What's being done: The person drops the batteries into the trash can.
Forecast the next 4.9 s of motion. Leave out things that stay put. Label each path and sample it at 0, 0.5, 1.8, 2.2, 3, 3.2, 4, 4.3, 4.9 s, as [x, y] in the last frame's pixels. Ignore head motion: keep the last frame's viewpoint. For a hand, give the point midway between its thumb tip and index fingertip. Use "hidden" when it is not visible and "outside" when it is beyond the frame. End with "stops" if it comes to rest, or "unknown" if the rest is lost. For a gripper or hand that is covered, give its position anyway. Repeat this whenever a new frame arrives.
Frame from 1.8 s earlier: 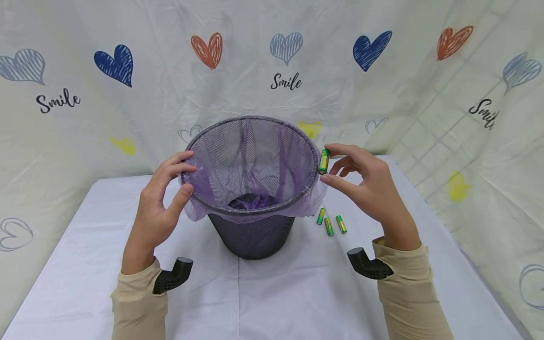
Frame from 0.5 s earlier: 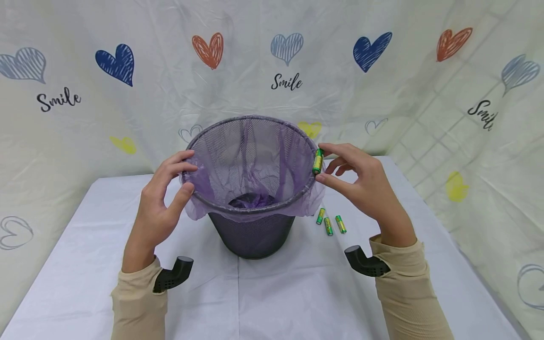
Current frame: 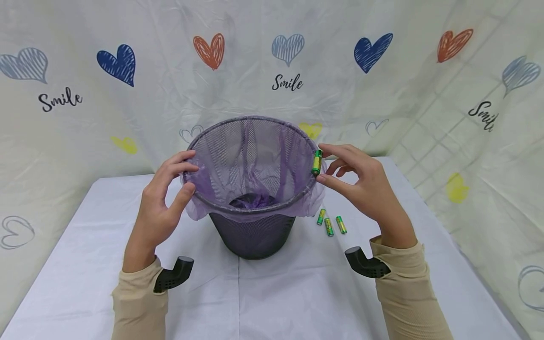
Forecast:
right hand: [327, 165] [327, 164] [339, 168] [341, 171] [342, 178] [341, 180] [338, 187] [338, 186] [333, 189]

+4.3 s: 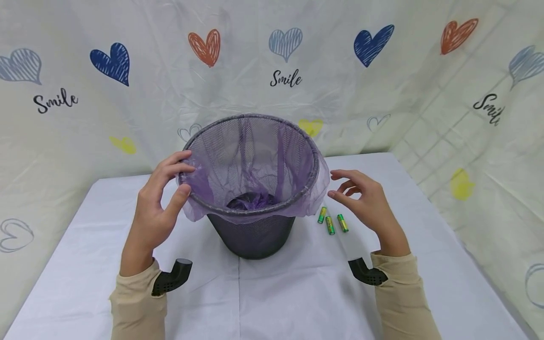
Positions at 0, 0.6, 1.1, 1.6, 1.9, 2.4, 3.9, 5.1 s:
right hand: [338, 185] [334, 187] [333, 188] [333, 189] [332, 192] [331, 193] [324, 202] [322, 206]

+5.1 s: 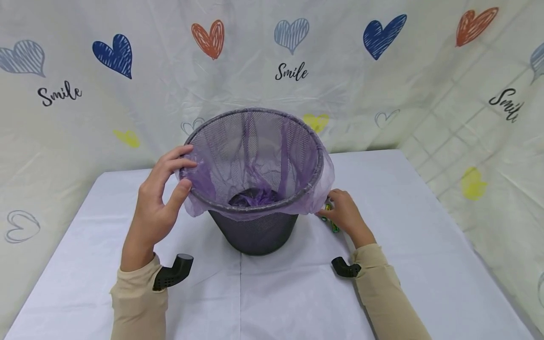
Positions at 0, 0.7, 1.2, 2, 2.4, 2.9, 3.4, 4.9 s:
green and yellow battery: [326, 205] hidden hidden [332, 190] [333, 186] [334, 184] [334, 182] [337, 175]
right hand: [326, 204] [330, 201] [333, 197] [337, 189] [338, 187] [340, 185] [341, 183] [345, 178]

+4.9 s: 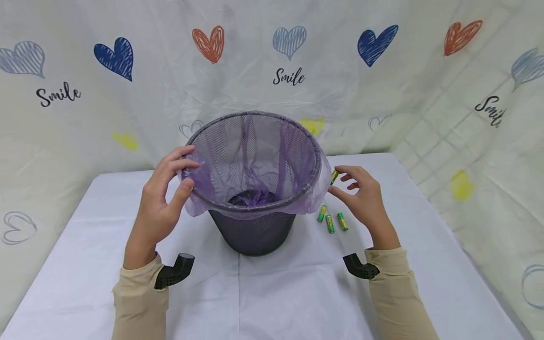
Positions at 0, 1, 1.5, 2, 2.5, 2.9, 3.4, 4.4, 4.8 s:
green and yellow battery: [333, 177] [337, 172] [338, 169] [339, 165] [338, 161] [339, 159] [333, 155] [312, 153] hidden
right hand: [340, 179] [343, 173] [346, 171] [347, 167] [345, 164] [345, 161] [341, 157] [320, 156] [320, 157]

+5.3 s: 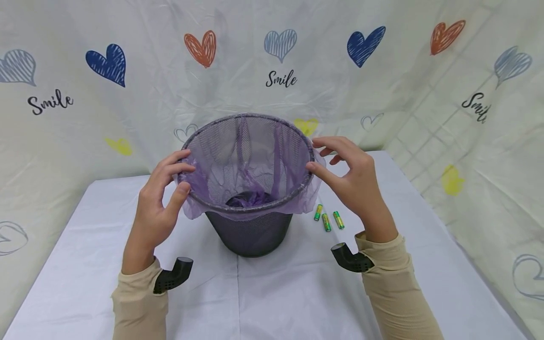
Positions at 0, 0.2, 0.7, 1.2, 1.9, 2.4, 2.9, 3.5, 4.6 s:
right hand: [319, 155] [322, 156] [327, 157] [332, 159] [339, 163] [341, 165] [344, 165] [347, 172] [349, 185]

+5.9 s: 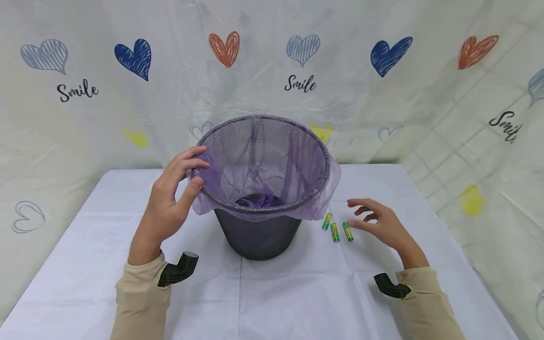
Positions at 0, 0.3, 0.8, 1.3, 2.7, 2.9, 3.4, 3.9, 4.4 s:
green and yellow battery: [348, 231] [348, 231] [348, 231] [348, 231] [348, 229] [348, 226] [348, 219] [349, 217] [347, 212]
right hand: [356, 213] [354, 217] [356, 223] [355, 227] [355, 231] [355, 228] [355, 222] [356, 219] [353, 216]

